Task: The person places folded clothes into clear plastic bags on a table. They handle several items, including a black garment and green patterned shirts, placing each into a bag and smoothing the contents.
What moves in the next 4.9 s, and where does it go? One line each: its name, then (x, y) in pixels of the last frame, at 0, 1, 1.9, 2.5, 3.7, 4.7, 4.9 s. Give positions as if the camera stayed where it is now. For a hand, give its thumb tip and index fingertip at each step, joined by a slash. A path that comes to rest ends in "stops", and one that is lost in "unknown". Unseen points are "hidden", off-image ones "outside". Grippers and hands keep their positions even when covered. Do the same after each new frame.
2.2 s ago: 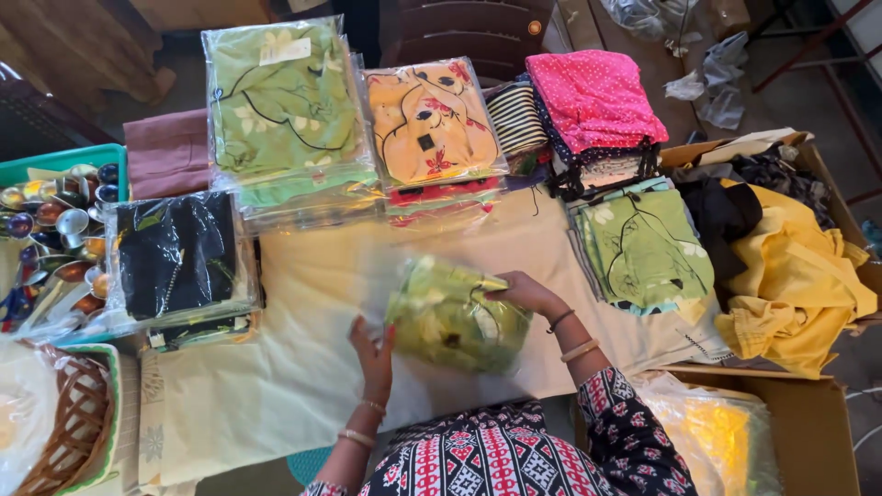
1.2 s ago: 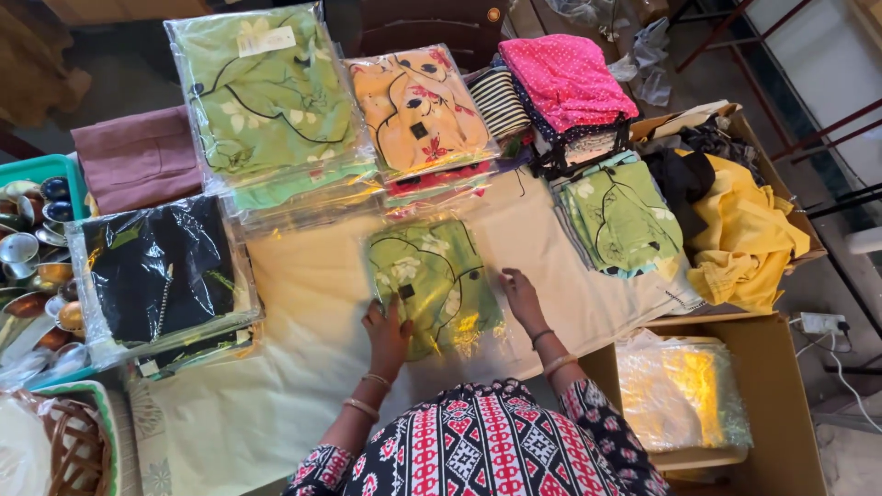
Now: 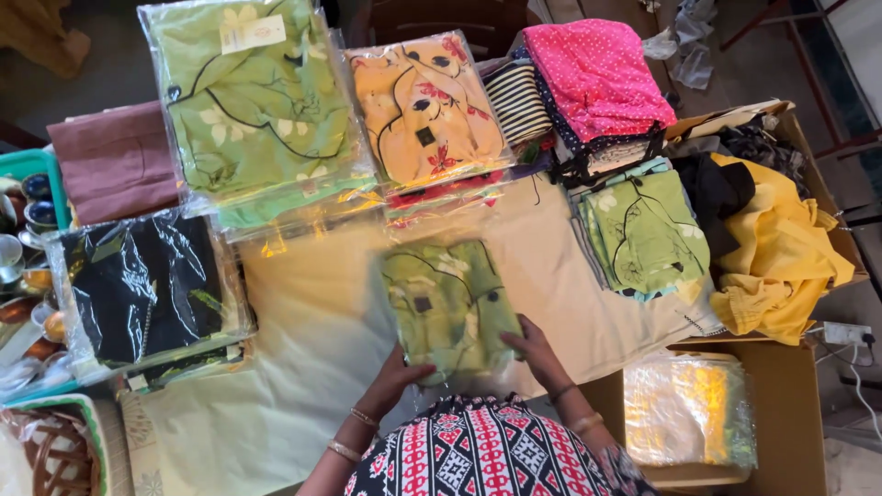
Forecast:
bagged green floral shirt: (446, 310) (452, 60) (448, 98) (442, 100) (447, 100) (432, 112) (432, 112)
left hand: (429, 365)/(423, 332) (414, 82)/(401, 42) (428, 171)/(427, 137) (423, 185)/(426, 172) (461, 163)/(442, 121) (344, 202)/(318, 167) (411, 269)/(398, 238)
right hand: (501, 336)/(502, 321) (522, 58)/(544, 13) (532, 154)/(524, 124) (524, 156)/(523, 150) (530, 211)/(537, 199) (540, 311)/(545, 291) (539, 311)/(544, 291)

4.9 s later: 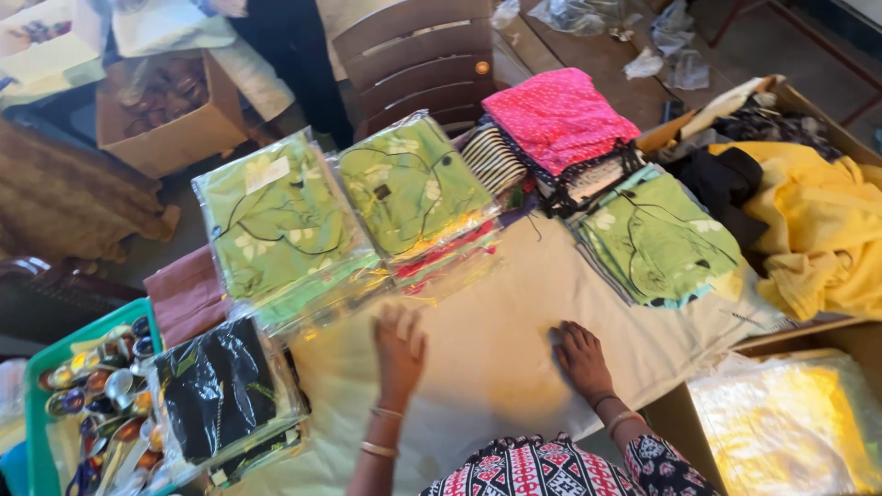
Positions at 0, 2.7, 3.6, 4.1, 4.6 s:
clear plastic bag: hidden (854, 430) (478, 347) (480, 342) (485, 336)
left hand: (411, 331)/(396, 306) (469, 425)/(467, 388) (448, 369)/(423, 349) (464, 400)/(454, 377) (467, 391)/(461, 383)
right hand: (555, 348)/(555, 327) outside (541, 359)/(543, 354) (553, 354)/(558, 345) (560, 359)/(560, 338)

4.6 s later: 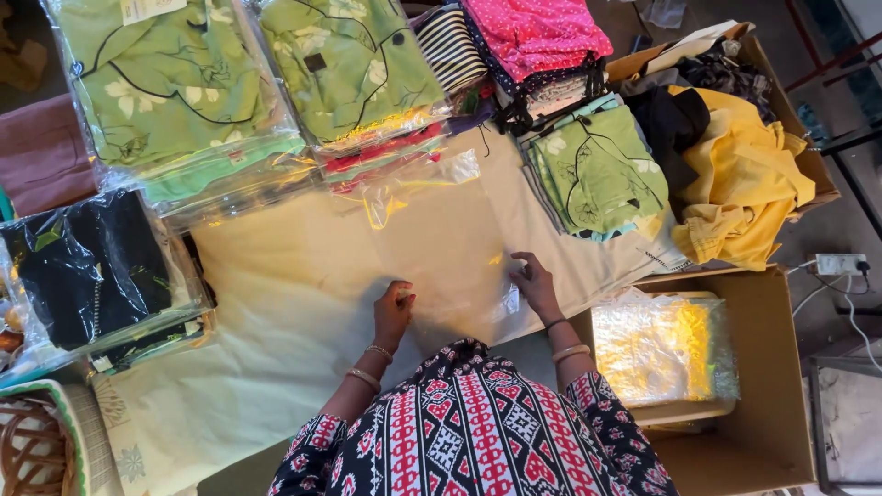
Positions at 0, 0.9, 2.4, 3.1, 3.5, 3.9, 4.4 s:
clear plastic bag: (441, 245) (454, 232) (436, 248) (499, 243) (492, 235) (486, 244) (497, 238)
left hand: (415, 296)/(411, 288) (451, 293)/(445, 291) (392, 278)/(363, 259) (432, 264)/(438, 253) (413, 248)/(397, 230) (478, 286)/(485, 260) (469, 290)/(473, 272)
right hand: (510, 275)/(513, 255) (518, 265)/(523, 245) (517, 281)/(518, 276) (564, 267)/(561, 260) (488, 333)/(471, 323) (485, 343)/(478, 335) (553, 203)/(583, 173)

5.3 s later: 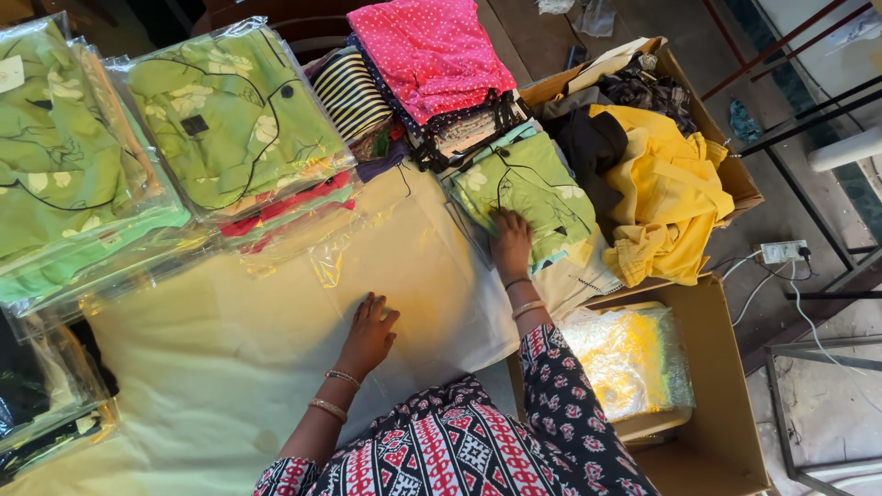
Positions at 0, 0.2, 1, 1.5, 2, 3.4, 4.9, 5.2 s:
clear plastic bag: (393, 287) (393, 287) (393, 287) (393, 287) (393, 287) (393, 287) (408, 291) (416, 276)
folded green floral shirt: (528, 196) (536, 185) (534, 192) (438, 314) (430, 323) (499, 297) (464, 344) (436, 313)
left hand: (392, 336)/(396, 314) (393, 335)/(396, 313) (401, 323)/(396, 309) (399, 315)/(388, 291) (397, 321)/(397, 292) (434, 378)/(428, 338) (441, 341)/(443, 324) (463, 360)/(467, 346)
right hand: (490, 237)/(493, 208) (513, 211)/(520, 200) (527, 220)/(527, 211) (451, 355)/(457, 333) (462, 306)/(482, 271) (500, 304)/(514, 285) (476, 377)/(474, 344) (452, 348)/(454, 319)

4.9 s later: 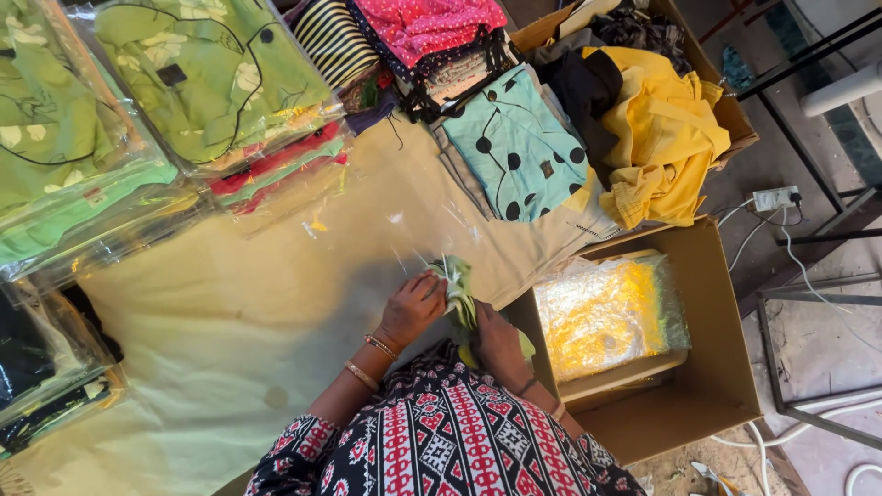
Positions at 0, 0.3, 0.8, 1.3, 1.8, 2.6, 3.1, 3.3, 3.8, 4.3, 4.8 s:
clear plastic bag: (407, 248) (414, 231) (405, 242) (418, 245) (418, 251) (398, 255) (403, 254) (403, 250) (394, 239) (389, 242) (384, 244)
folded green floral shirt: (464, 300) (435, 271) (405, 233) (420, 236) (423, 244) (418, 251) (410, 254) (410, 250) (398, 233) (399, 234) (391, 236)
left hand: (441, 298)/(443, 281) (465, 314)/(468, 300) (462, 329)/(466, 313) (436, 329)/(453, 299) (439, 333)/(456, 303) (437, 339)/(459, 315) (437, 346)/(453, 317) (441, 345)/(452, 326) (438, 339)/(451, 318) (439, 342)/(452, 320) (434, 348)/(448, 322)
right hand: (477, 333)/(474, 301) (452, 305)/(453, 277) (411, 265)/(410, 224) (459, 265)/(458, 232) (395, 277)/(390, 239) (368, 248)/(371, 225) (409, 263)/(407, 234) (407, 251)/(417, 212) (394, 273)/(390, 237) (371, 258)/(360, 236) (354, 258)/(327, 232)

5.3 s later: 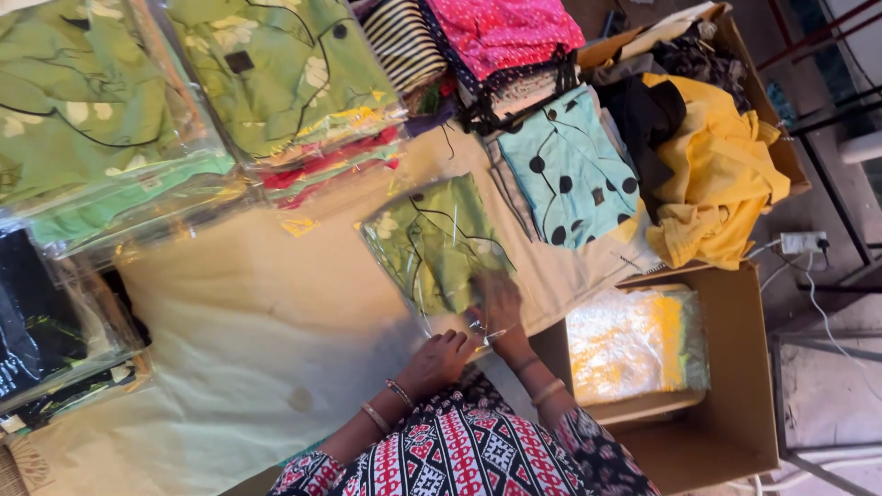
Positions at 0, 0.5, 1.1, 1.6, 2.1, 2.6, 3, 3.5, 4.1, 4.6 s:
folded green floral shirt: (437, 244) (439, 249) (439, 249) (435, 247) (434, 247) (444, 247) (445, 251) (444, 255) (442, 261) (442, 265)
left hand: (464, 362)/(478, 336) (466, 357)/(479, 333) (470, 357)/(483, 330) (466, 359)/(480, 336) (464, 364)/(479, 342) (451, 343)/(444, 327) (382, 241)/(369, 218) (367, 228)/(365, 211) (431, 336)/(424, 300) (415, 304)/(391, 289)
right hand: (470, 307)/(481, 278) (485, 336)/(499, 306) (484, 331)/(487, 285) (468, 288)/(489, 262) (465, 273)/(477, 253) (457, 319)/(458, 287) (430, 321)/(417, 301) (431, 354)/(418, 329) (522, 341)/(525, 348) (485, 253)/(501, 241)

